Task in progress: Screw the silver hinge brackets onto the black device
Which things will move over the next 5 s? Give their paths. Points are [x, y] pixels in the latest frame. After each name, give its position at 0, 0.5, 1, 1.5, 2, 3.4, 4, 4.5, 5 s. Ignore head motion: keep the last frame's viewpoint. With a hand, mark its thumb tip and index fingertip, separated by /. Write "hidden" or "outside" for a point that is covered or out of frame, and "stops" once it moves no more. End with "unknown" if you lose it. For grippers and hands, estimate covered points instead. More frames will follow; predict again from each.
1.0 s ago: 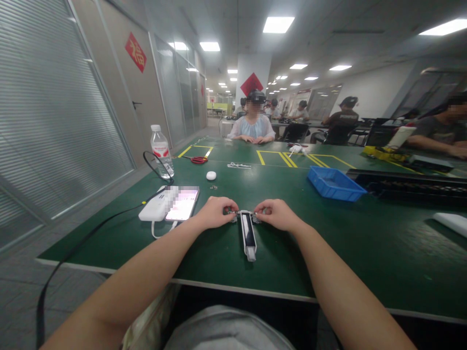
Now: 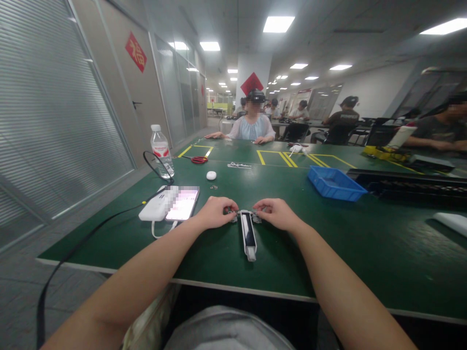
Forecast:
right hand: [259, 214]/[253, 211] [259, 214]/[254, 213] [258, 216]/[255, 215] [259, 217]/[254, 211] [259, 212]/[255, 210] [263, 216]/[261, 215] [260, 207]/[255, 205] [260, 209]/[254, 206] [259, 215]/[254, 212]

